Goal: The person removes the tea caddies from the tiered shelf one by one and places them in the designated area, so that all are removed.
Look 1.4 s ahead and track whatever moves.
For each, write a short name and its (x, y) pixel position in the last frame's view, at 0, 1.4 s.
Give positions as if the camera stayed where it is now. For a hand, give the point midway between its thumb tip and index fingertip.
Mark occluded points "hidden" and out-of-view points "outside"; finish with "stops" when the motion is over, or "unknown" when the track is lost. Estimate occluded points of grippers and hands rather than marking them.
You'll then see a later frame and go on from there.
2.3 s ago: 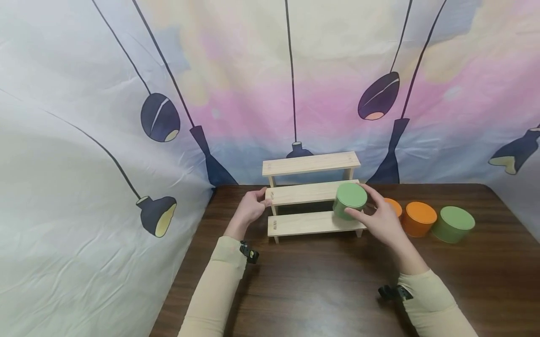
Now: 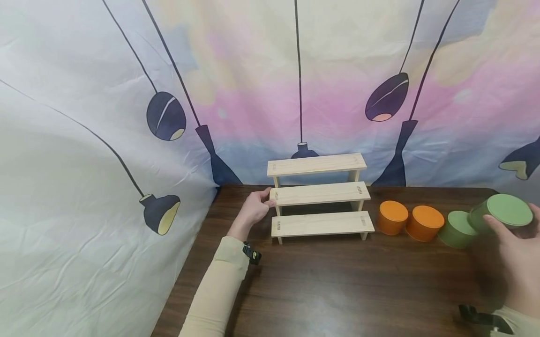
green round tea caddy: (501, 215) (501, 236)
right hand: (506, 211) (509, 231)

